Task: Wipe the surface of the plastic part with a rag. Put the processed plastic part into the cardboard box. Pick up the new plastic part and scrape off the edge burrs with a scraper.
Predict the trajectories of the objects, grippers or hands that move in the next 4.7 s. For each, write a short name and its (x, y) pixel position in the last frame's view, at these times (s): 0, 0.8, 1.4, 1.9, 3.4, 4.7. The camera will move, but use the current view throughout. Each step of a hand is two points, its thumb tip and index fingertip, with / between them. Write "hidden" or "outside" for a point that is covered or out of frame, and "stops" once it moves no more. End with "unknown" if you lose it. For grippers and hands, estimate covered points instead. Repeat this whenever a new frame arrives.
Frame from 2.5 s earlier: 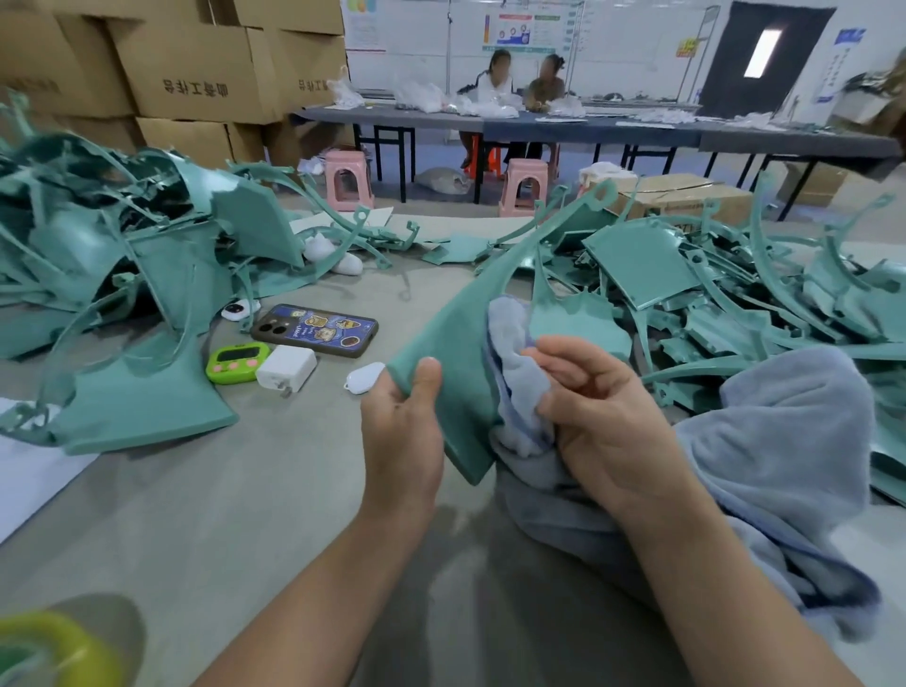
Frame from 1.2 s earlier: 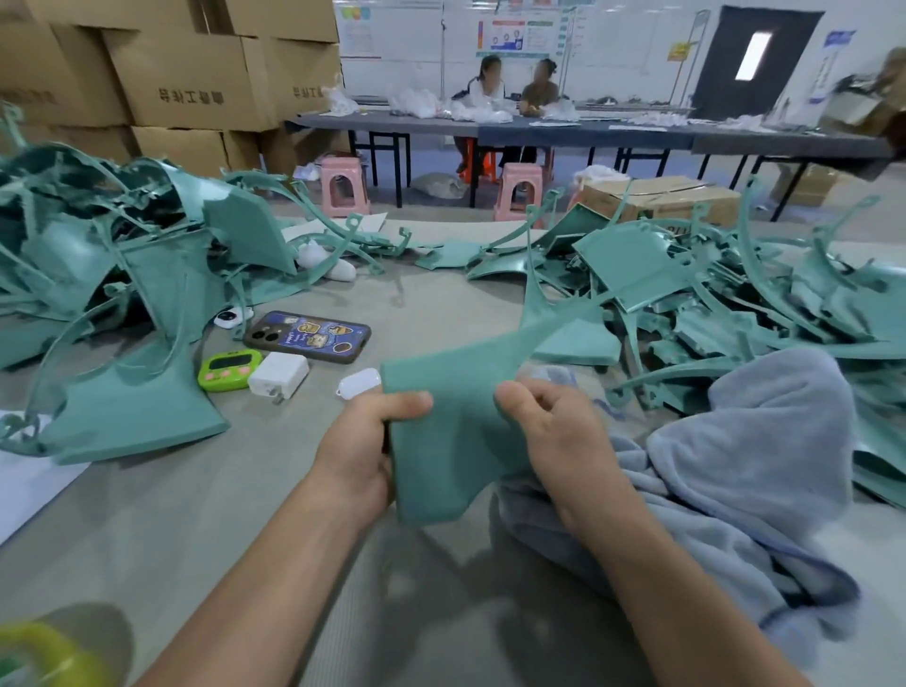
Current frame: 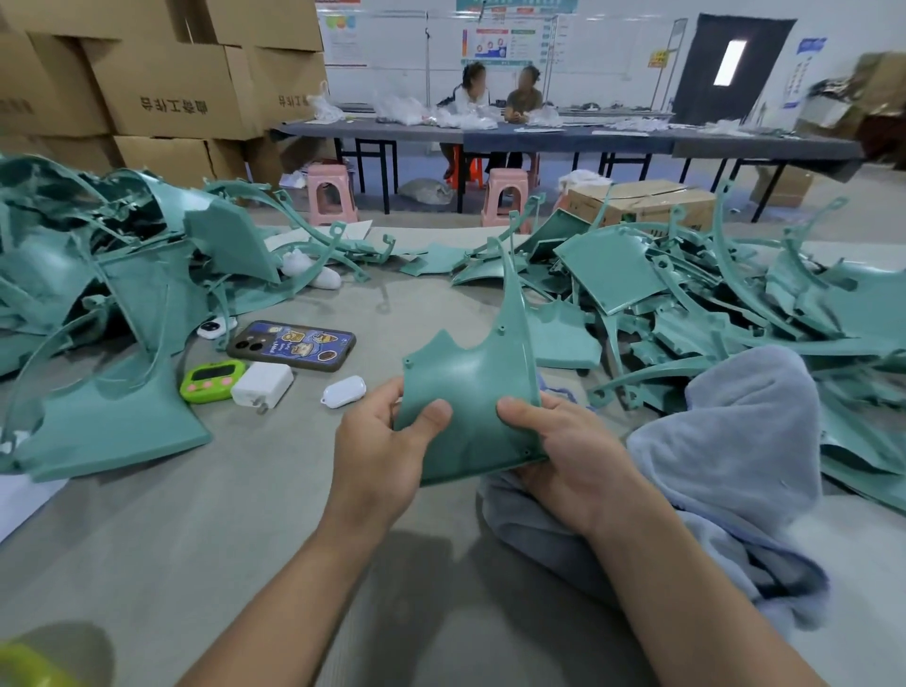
green plastic part: (471, 399) outside hidden hidden hidden hidden
blue-grey rag: (708, 475) (708, 475) (708, 475) (708, 475) (708, 475) (760, 414)
green plastic part: (561, 336) (561, 336) hidden hidden (529, 322) (411, 371)
left hand: (443, 404)/(445, 380) (882, 541)/outside outside unknown
right hand: (493, 404)/(468, 395) outside unknown

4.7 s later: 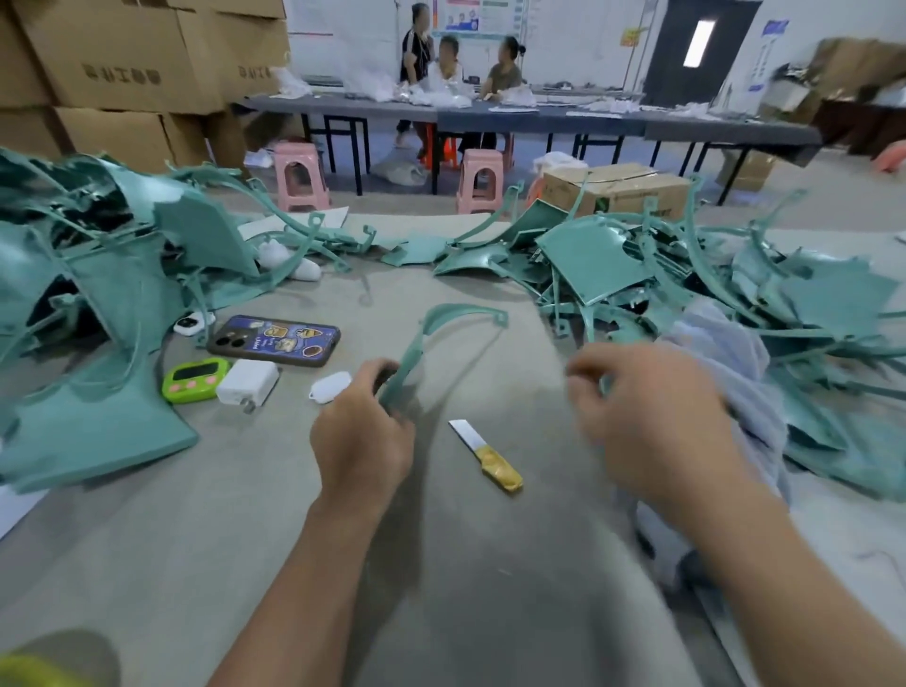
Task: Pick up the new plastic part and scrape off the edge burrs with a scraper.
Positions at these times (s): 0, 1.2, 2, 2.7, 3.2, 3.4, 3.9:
blue-grey rag: (729, 404) (714, 439) stops
green plastic part: (402, 368) (442, 374) (436, 381) (414, 391) (414, 385) (417, 388) (406, 385)
yellow-handled scraper: (486, 455) (488, 414) (494, 383) (539, 372) (559, 370) (510, 360) (549, 376)
left hand: (383, 413)/(397, 369) (384, 411)/(426, 350) (394, 409)/(425, 362) (377, 419)/(418, 380) (380, 414)/(423, 384) (374, 433)/(367, 425) (363, 426)/(359, 427)
right hand: (578, 385)/(579, 396) (495, 430)/(511, 438) (498, 409)/(514, 420) (540, 390)/(549, 411) (559, 381)/(563, 404) (511, 382)/(522, 403) (553, 384)/(558, 409)

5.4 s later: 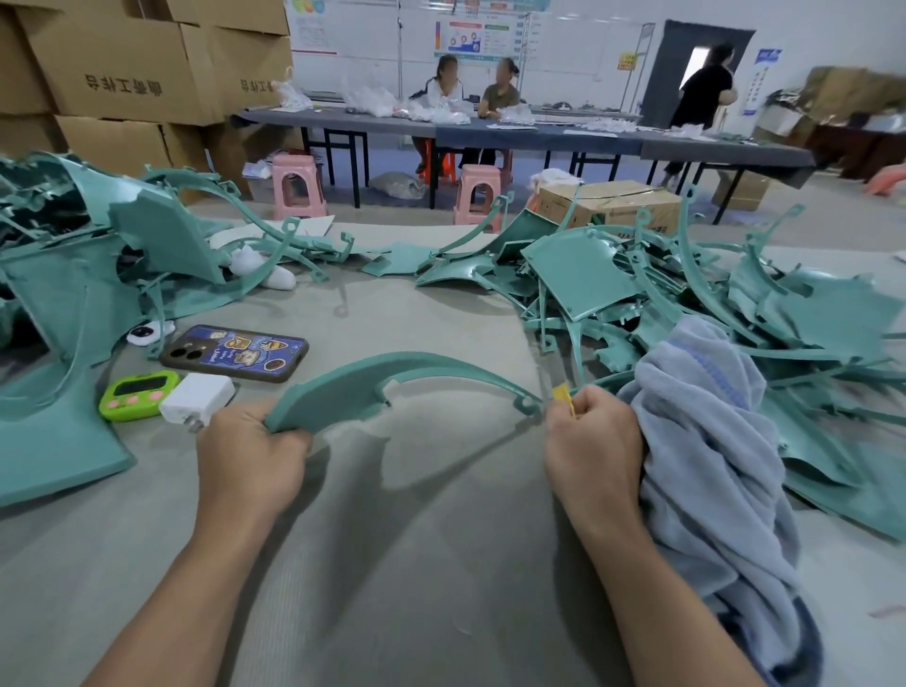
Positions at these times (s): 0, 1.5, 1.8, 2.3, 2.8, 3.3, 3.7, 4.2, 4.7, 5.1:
green plastic part: (344, 394) (353, 398) (353, 400) (357, 392) (349, 405) (339, 429) (343, 429) (342, 432) (337, 429) (329, 424)
yellow-handled scraper: (561, 388) (513, 391) (508, 389) (495, 386) (553, 364) (500, 436) (470, 436) (470, 436) (470, 436) (501, 444)
left hand: (297, 440)/(298, 440) (329, 414)/(353, 371) (329, 417)/(352, 376) (326, 412)/(343, 367) (323, 406)/(312, 426) (311, 431)/(292, 430) (319, 433)/(315, 419) (317, 431)/(307, 421) (313, 432)/(306, 425) (300, 429)/(275, 432)
right hand: (562, 400)/(568, 430) (519, 406)/(530, 433) (517, 406)/(531, 434) (503, 409)/(503, 431) (565, 382)/(574, 413) (526, 411)/(526, 426) (470, 444)/(469, 448) (479, 433)/(475, 460) (504, 392)/(502, 455) (525, 434)/(523, 436)

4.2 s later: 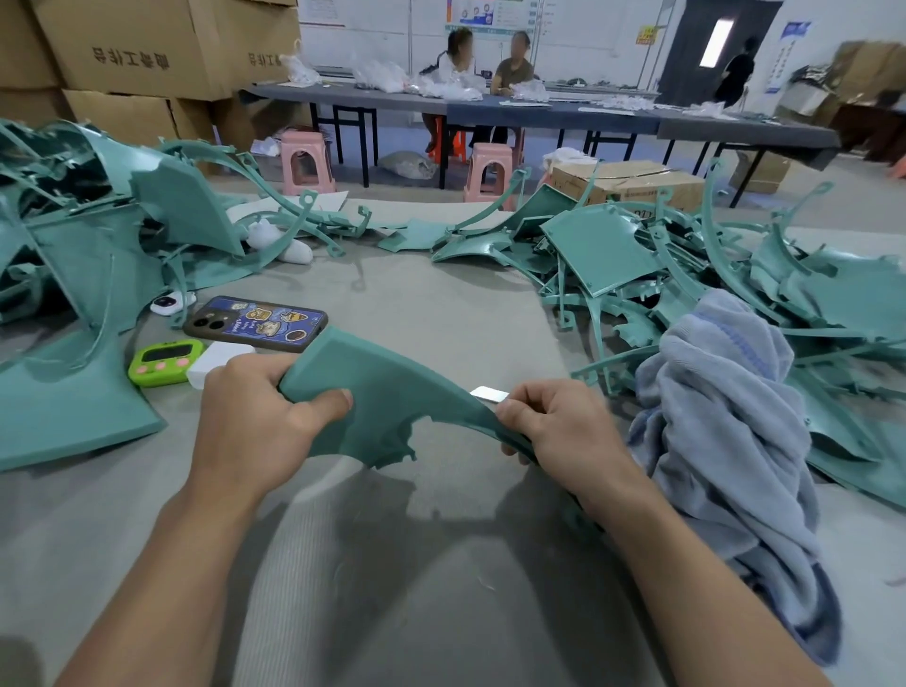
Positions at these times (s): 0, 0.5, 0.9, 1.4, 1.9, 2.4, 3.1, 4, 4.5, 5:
green plastic part: (368, 397) (364, 393) (355, 389) (337, 375) (389, 442) (386, 369) (366, 408) stops
yellow-handled scraper: (495, 397) (495, 397) (525, 410) (617, 311) (601, 316) (581, 361) (464, 392) (501, 376) (461, 404) (439, 415)
left hand: (345, 394)/(334, 385) (341, 395)/(334, 388) (328, 392)/(304, 395) (320, 364)/(306, 367) (360, 444)/(368, 370) (353, 413)/(355, 332) (348, 415)/(355, 390) (329, 398)/(355, 390) (328, 384)/(351, 397) (339, 407)/(354, 400)
right hand: (500, 401)/(496, 427) (526, 361)/(523, 423) (544, 405)/(542, 407) (612, 344)/(598, 349) (582, 338)/(565, 338) (577, 358)/(565, 360) (485, 399)/(493, 427) (510, 384)/(523, 417) (472, 407)/(485, 436) (456, 415)/(464, 447)

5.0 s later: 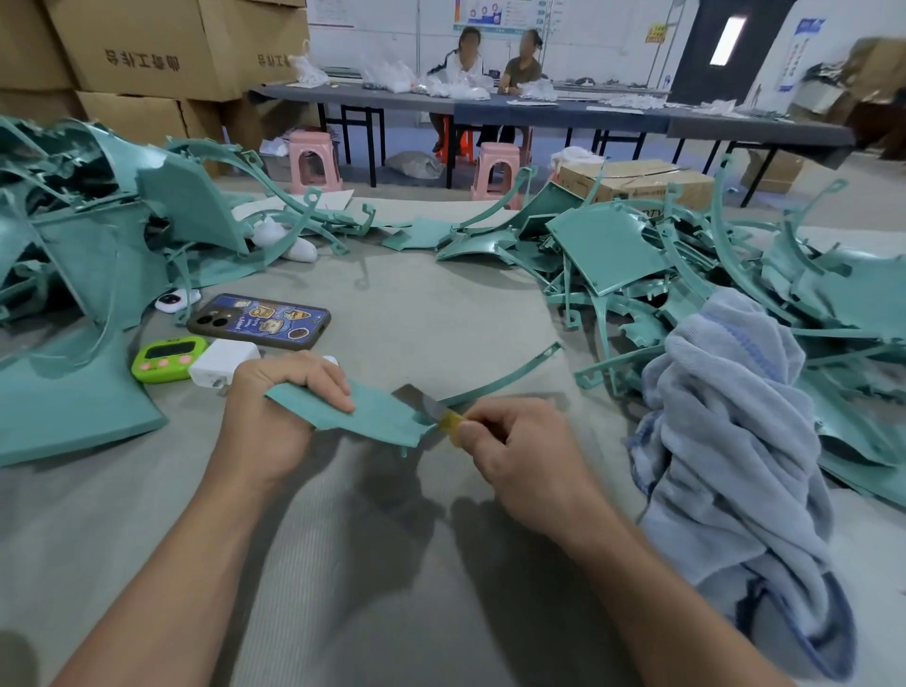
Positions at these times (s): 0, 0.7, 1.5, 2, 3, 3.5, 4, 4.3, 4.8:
green plastic part: (365, 412) (368, 418) (369, 419) (368, 409) (384, 405) (378, 403) (387, 364) (406, 381) (418, 382)
yellow-handled scraper: (440, 415) (462, 420) (461, 418) (489, 382) (474, 410) (480, 398) (513, 355) (460, 373) (511, 360)
left hand: (342, 407)/(356, 399) (342, 416)/(353, 404) (339, 414)/(354, 403) (328, 405)/(356, 400) (353, 418)/(366, 395) (346, 400)/(366, 383) (372, 368)/(374, 368) (396, 383)/(396, 367) (401, 395)/(408, 382)
right hand: (459, 416)/(466, 448) (481, 422)/(482, 447) (483, 423)/(481, 445) (506, 394)/(501, 421) (493, 411)/(484, 431) (495, 405)/(487, 425) (529, 373)/(513, 389) (479, 391)/(475, 422) (522, 372)/(522, 397)

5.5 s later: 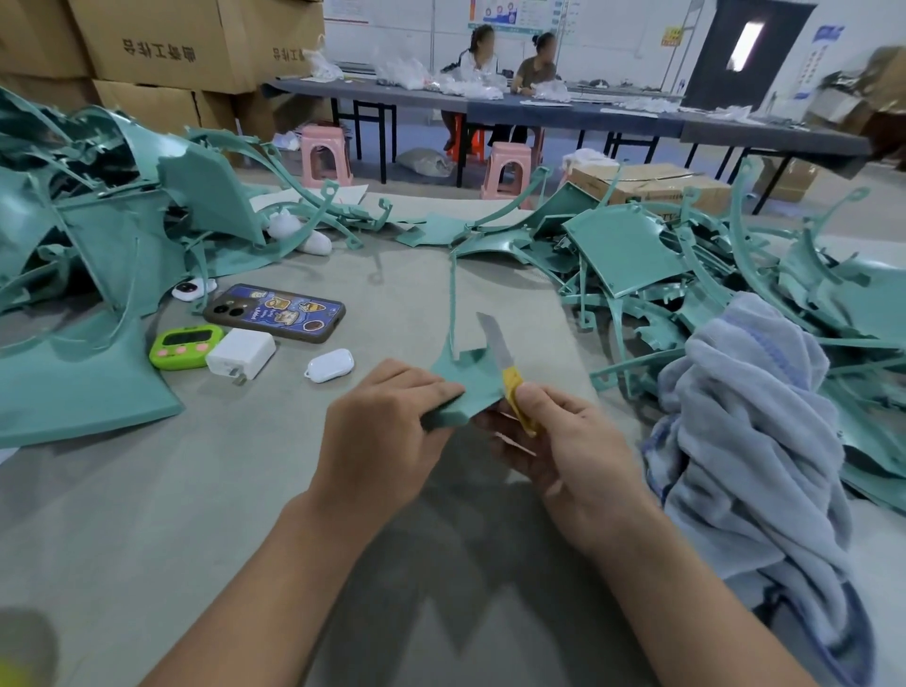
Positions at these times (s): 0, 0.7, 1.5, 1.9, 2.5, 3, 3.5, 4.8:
green plastic part: (467, 382) (443, 356) (471, 387) (492, 388) (480, 375) (483, 368) (482, 372) (439, 363)
yellow-handled scraper: (508, 373) (520, 367) (554, 352) (568, 372) (550, 346) (549, 374) (567, 389) (547, 405)
left hand: (450, 415)/(455, 386) (425, 375)/(437, 355) (429, 426)/(454, 385) (481, 398)/(437, 306) (450, 367)/(430, 377) (444, 363)/(434, 368) (441, 366)/(429, 373) (433, 395)/(469, 365)
right hand: (509, 387)/(489, 397) (532, 386)/(523, 422) (555, 376)/(538, 392) (561, 377)/(550, 382) (559, 367)/(537, 393) (552, 391)/(532, 420) (576, 400)/(556, 434) (493, 420)/(473, 440)

